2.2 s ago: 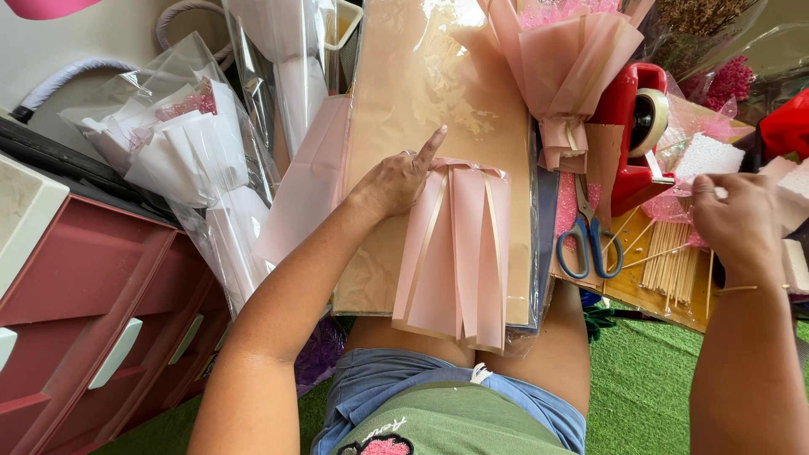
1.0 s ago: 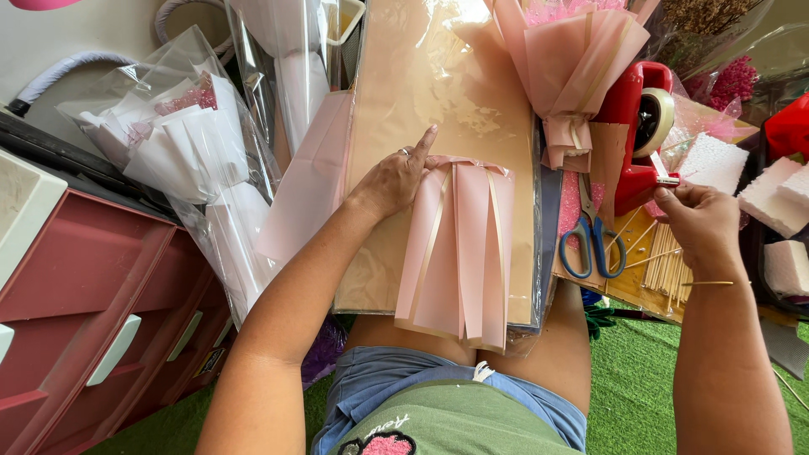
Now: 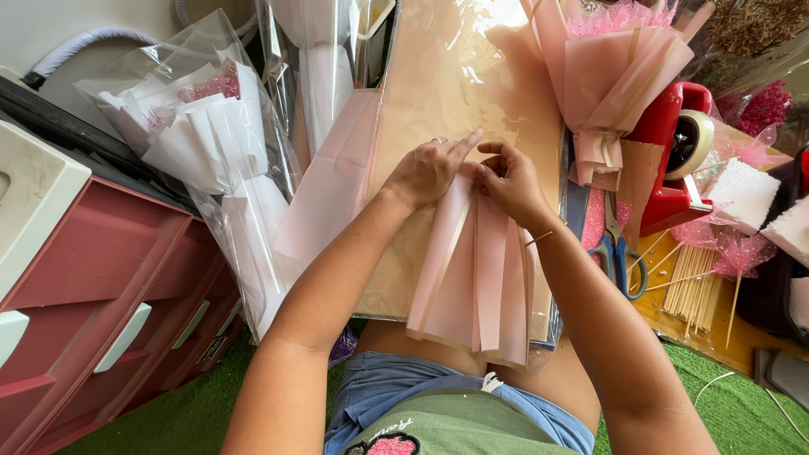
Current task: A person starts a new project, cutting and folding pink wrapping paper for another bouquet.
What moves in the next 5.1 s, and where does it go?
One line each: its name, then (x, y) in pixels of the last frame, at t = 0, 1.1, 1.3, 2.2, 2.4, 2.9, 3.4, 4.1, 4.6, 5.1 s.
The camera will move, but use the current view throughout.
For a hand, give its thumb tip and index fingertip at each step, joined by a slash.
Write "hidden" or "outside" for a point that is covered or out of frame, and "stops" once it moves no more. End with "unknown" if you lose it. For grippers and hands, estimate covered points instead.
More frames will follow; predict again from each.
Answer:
pink wrapped bouquet: (611, 78) (611, 78) (611, 78) (611, 78) (611, 78) (611, 78) (609, 71) (606, 59) (613, 97) (640, 61)
pleated pink wrapping paper: (478, 263) (484, 263) (484, 263) (487, 269) (487, 267) (504, 263) (511, 263) (520, 256) (537, 275) (537, 275)
left hand: (453, 159)/(479, 132) (448, 165)/(451, 174) (448, 162)/(463, 157) (452, 172)/(462, 133) (449, 171)/(461, 132) (465, 169)/(454, 157) (464, 174)/(453, 172) (490, 135)/(482, 137) (555, 181)/(537, 173) (480, 157)/(446, 140)
right hand: (479, 167)/(480, 150) (482, 169)/(484, 150) (480, 170)/(482, 149) (456, 177)/(474, 157) (452, 186)/(482, 176) (509, 162)/(505, 144) (591, 141)/(618, 151) (584, 157)/(577, 157) (559, 209)/(575, 183) (589, 163)/(586, 155)

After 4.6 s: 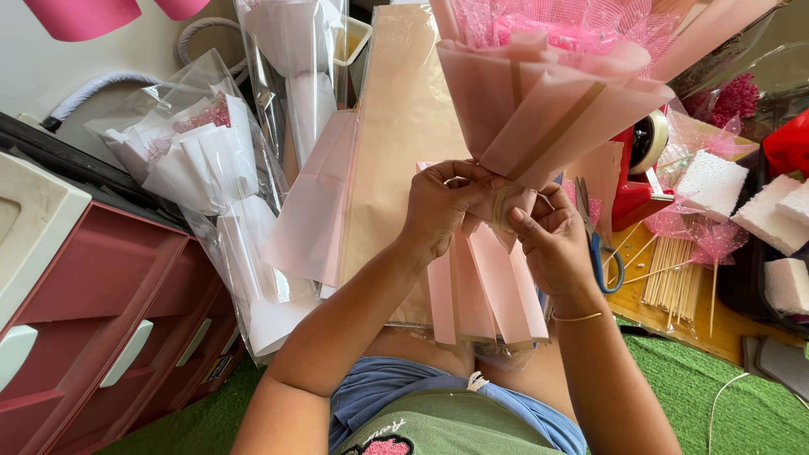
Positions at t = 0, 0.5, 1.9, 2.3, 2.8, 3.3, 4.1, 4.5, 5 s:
pink wrapped bouquet: (546, 101) (576, 68) (463, 109) (469, 108) (469, 109) (466, 111) (467, 107) stops
pleated pink wrapping paper: (483, 272) (483, 272) (475, 265) (480, 262) (480, 266) (470, 269) (469, 270) (472, 267) (463, 269)
left hand: (504, 180)/(489, 175) (444, 165)/(413, 152) (448, 174)/(444, 175) (458, 179)/(444, 177) (458, 180)/(444, 176) (457, 182)/(442, 179) (463, 178)/(452, 173) (464, 178)/(451, 171) (461, 175)/(441, 160)
right hand: (510, 207)/(525, 182) (542, 164)/(539, 156) (470, 191)/(481, 190) (501, 172)/(506, 172) (490, 180)/(507, 178) (493, 179)/(498, 177) (483, 171)/(484, 170) (487, 170)/(500, 167) (479, 163)/(495, 166)

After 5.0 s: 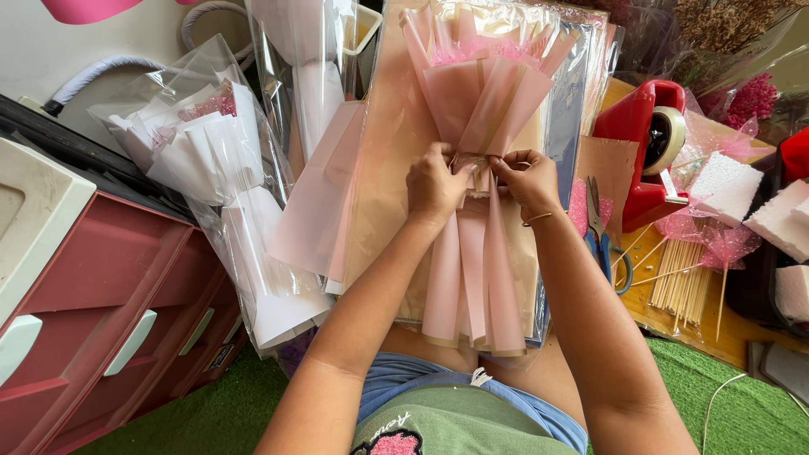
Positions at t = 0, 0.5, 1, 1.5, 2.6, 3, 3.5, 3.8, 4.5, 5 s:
pink wrapped bouquet: (483, 94) (480, 94) (491, 91) (501, 90) (482, 101) (480, 103) (480, 92) (465, 95) stops
pleated pink wrapping paper: (474, 263) (472, 264) (456, 261) (438, 252) (469, 266) (475, 268) (459, 264) (455, 270) stops
left hand: (472, 167)/(452, 152) (461, 161)/(453, 158) (454, 148)/(446, 143) (445, 135)/(430, 121) (467, 169)/(431, 141) (468, 171)/(429, 140) (471, 166)/(423, 137) (457, 167)/(443, 152) (459, 171)/(436, 149) (464, 168)/(434, 150)
right hand: (491, 155)/(506, 159) (488, 157)/(504, 159) (486, 155)/(507, 158) (483, 155)/(505, 158) (492, 163)/(506, 164) (494, 170)/(510, 164) (485, 165)/(496, 161) (534, 112)/(547, 86) (531, 86)/(530, 85) (506, 180)/(510, 199)

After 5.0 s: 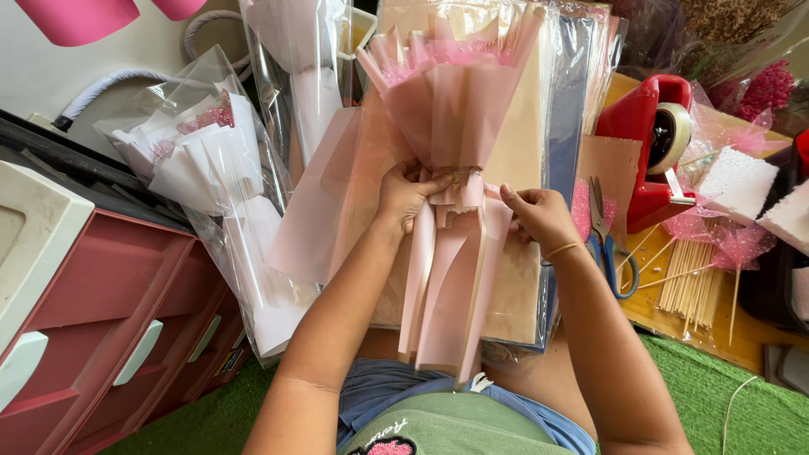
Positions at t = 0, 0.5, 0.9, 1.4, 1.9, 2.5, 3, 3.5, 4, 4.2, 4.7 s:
pink wrapped bouquet: (455, 102) (463, 116) (466, 119) (477, 118) (480, 113) (514, 107) (507, 109) (504, 111) (520, 108) (511, 109) (501, 114)
pleated pink wrapping paper: (453, 281) (459, 289) (454, 289) (449, 292) (453, 289) (435, 284) (438, 287) stops
left hand: (460, 176)/(430, 157) (453, 192)/(425, 172) (459, 194)/(426, 180) (461, 194)/(433, 182) (460, 189)/(429, 173) (467, 181)/(441, 158) (455, 183)/(439, 170) (461, 187)/(455, 182) (488, 204)/(460, 178) (463, 192)/(447, 169) (462, 193)/(452, 174)
right hand: (503, 187)/(509, 204) (487, 180)/(494, 183) (486, 187)/(493, 191) (480, 190)/(482, 193) (485, 185)/(484, 186) (491, 180)/(509, 181) (486, 191)/(504, 188) stops

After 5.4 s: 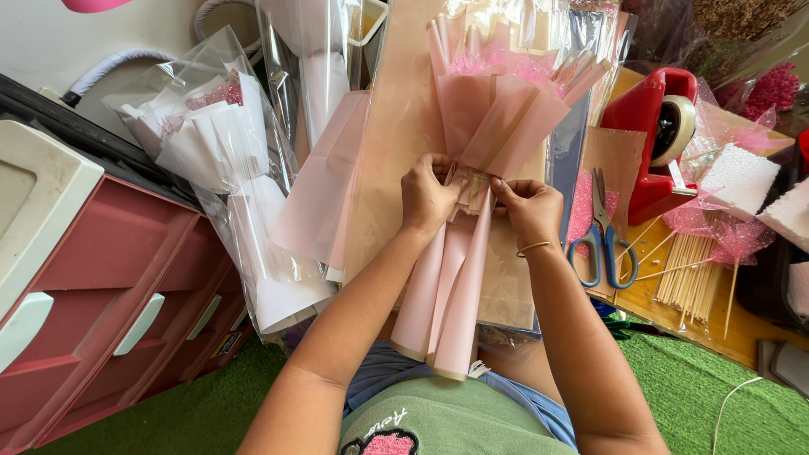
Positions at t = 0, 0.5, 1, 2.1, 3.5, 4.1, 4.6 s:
pink wrapped bouquet: (502, 106) (500, 110) (497, 109) (505, 107) (515, 102) (519, 103) (523, 102)
pleated pink wrapping paper: (447, 278) (453, 282) (456, 279) (448, 281) (364, 239) (362, 241) (369, 237)
left hand: (464, 180)/(450, 165) (467, 183)/(462, 171) (449, 165)/(425, 139) (490, 187)/(449, 127) (461, 170)/(453, 142) (462, 168)/(446, 127) (463, 167)/(442, 128)
right hand: (494, 177)/(504, 188) (494, 178)/(500, 186) (491, 176)/(504, 184) (492, 178)/(505, 183) (478, 171)/(484, 168) (474, 176)/(486, 177) (470, 171)/(491, 174)

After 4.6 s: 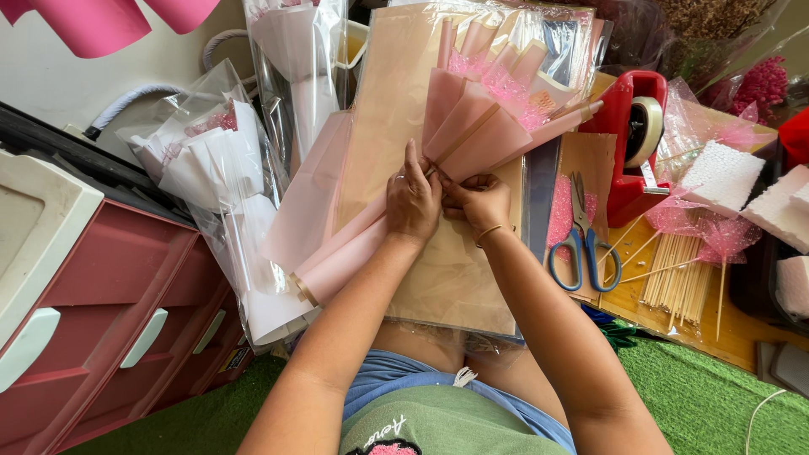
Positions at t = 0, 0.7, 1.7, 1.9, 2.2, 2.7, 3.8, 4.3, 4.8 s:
pink wrapped bouquet: (487, 111) (487, 110) (538, 115) (661, 153) outside outside outside outside outside
pleated pink wrapping paper: (348, 246) (337, 247) (398, 267) (452, 282) (536, 330) (539, 341) (526, 331) (528, 333) (532, 330)
left hand: (435, 176)/(409, 140) (435, 190)/(415, 130) (464, 213)/(420, 141) (533, 248)/(510, 163) (636, 329)/(633, 239) (624, 351)/(630, 267) (629, 352)/(643, 259) (624, 342)/(646, 277) (624, 323)/(648, 274)
right hand: (442, 179)/(465, 181) (441, 178)/(463, 180) (553, 208)/(559, 201) unknown

